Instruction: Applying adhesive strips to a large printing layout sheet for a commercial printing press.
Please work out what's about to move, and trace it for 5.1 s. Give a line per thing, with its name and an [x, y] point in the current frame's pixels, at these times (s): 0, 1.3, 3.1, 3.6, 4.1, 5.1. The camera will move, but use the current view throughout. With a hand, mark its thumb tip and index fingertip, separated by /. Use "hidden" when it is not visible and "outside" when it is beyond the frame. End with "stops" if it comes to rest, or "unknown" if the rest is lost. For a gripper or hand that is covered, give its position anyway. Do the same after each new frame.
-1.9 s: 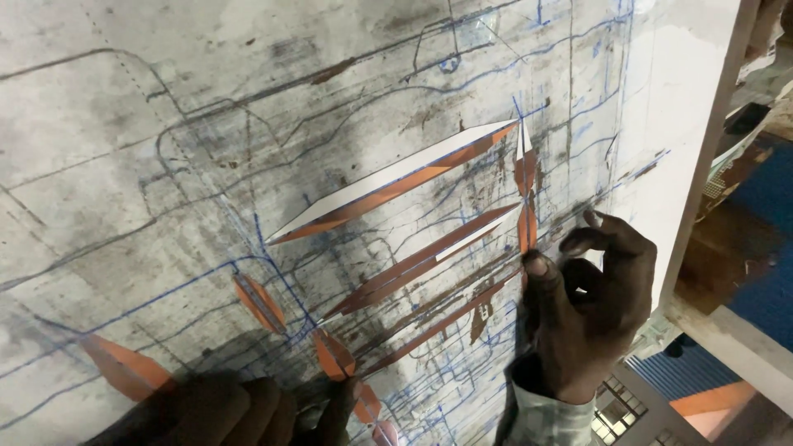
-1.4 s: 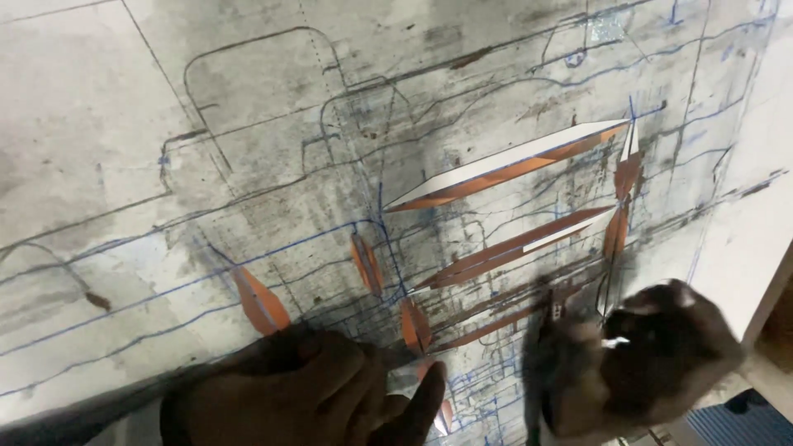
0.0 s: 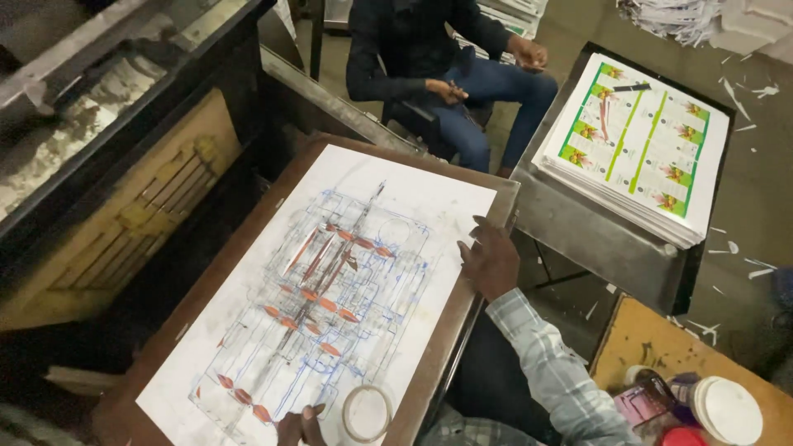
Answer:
tapered white and brown paper strip: hidden [537, 409] hidden hidden hidden outside
left hand: [308, 408]/[316, 411] [525, 398]/[523, 397] unknown
right hand: [462, 246]/[473, 217] [567, 441]/[570, 402] [652, 415]/[655, 414] [663, 419]/[675, 392] [674, 416]/[676, 400] outside/[597, 435]

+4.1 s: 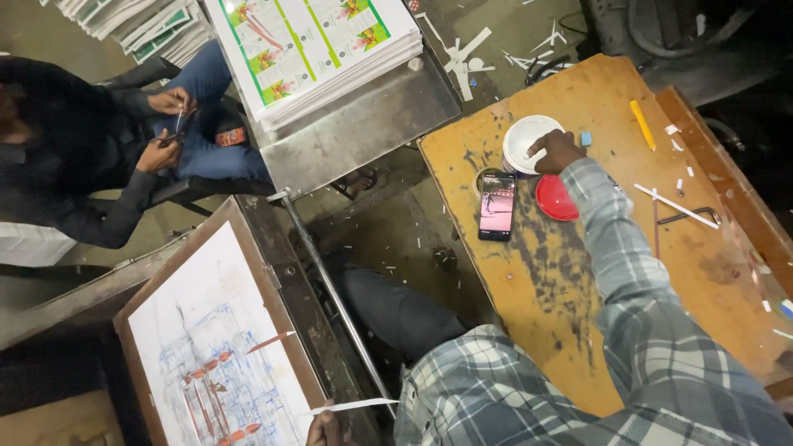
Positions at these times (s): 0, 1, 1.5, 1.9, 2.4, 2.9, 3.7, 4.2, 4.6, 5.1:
tapered white and brown paper strip: hidden [404, 391] [402, 407] [412, 403] [386, 391] [376, 391] [402, 439] [397, 429] [395, 441] [375, 436]
right hand: [540, 175]/[531, 161] [400, 385]/[388, 368] [416, 424]/[414, 424] [407, 396]/[398, 393] outside/[425, 444] [396, 356]/[390, 304] [394, 418]/[385, 418] outside/[433, 441] [382, 420]/[371, 421] outside

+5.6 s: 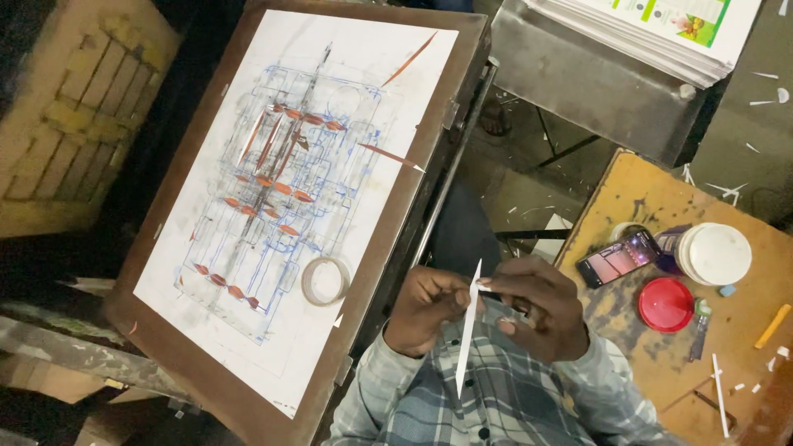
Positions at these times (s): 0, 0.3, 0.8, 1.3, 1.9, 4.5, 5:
tapered white and brown paper strip: [468, 327] [465, 326] [407, 266] [313, 145] [283, 139] [309, 150] [308, 150]
left hand: [470, 298]/[477, 305] [465, 295]/[473, 304] [392, 238]/[409, 241] [306, 217]/[309, 223] [265, 179]/[263, 172] unknown
right hand: [498, 313]/[492, 277] [509, 275]/[500, 247] [430, 288]/[418, 258] [327, 128]/[333, 94] [303, 121]/[308, 96] [314, 108]/[310, 79] [312, 108]/[306, 82]

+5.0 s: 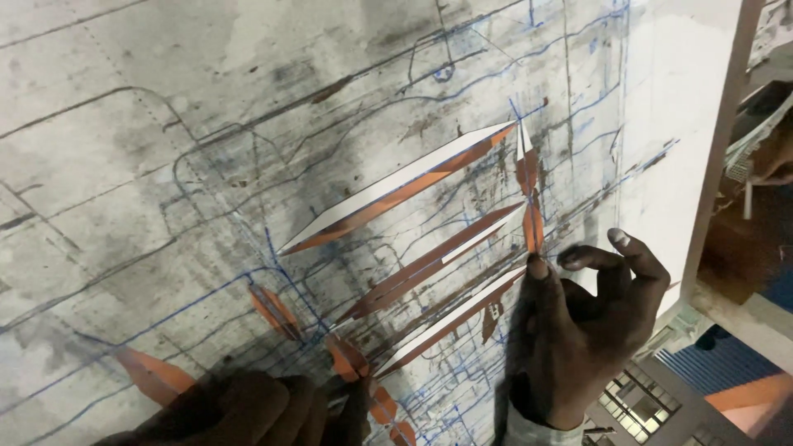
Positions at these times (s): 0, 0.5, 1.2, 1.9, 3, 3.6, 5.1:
tapered white and brown paper strip: [449, 318] [457, 348] stops
right hand: [542, 258]/[613, 235] [561, 310]/[633, 301] [450, 358]/[550, 320] outside outside outside outside

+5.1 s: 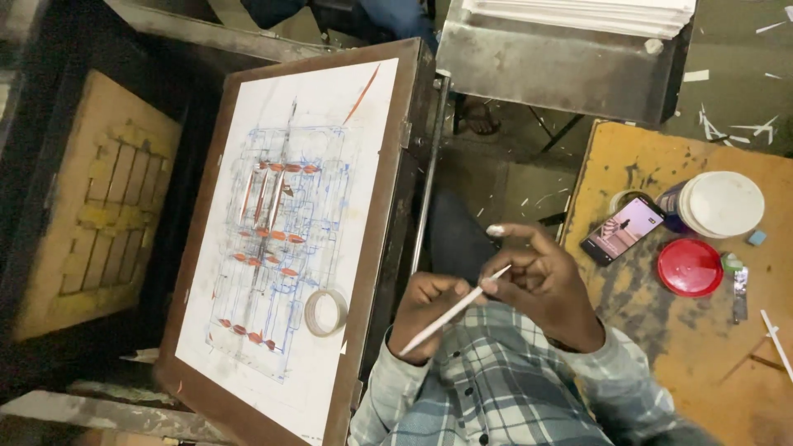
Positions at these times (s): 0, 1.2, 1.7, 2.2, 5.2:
tapered white and brown paper strip: [455, 310] [453, 317] [455, 326] [400, 290] [328, 194]
left hand: [469, 296]/[482, 309] [435, 283]/[454, 288] [439, 291]/[457, 296] [380, 263]/[402, 264] unknown
right hand: [488, 282]/[494, 229] [487, 365]/[471, 364] [452, 312]/[452, 313] [434, 354]/[427, 354] [329, 179]/[318, 145]

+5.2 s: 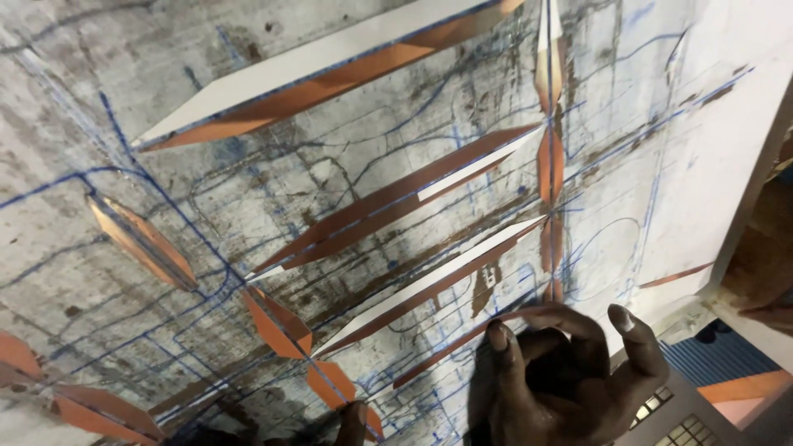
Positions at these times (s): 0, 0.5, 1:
right hand: [502, 323]/[612, 309] [533, 303]/[618, 277] [596, 283]/[652, 259]

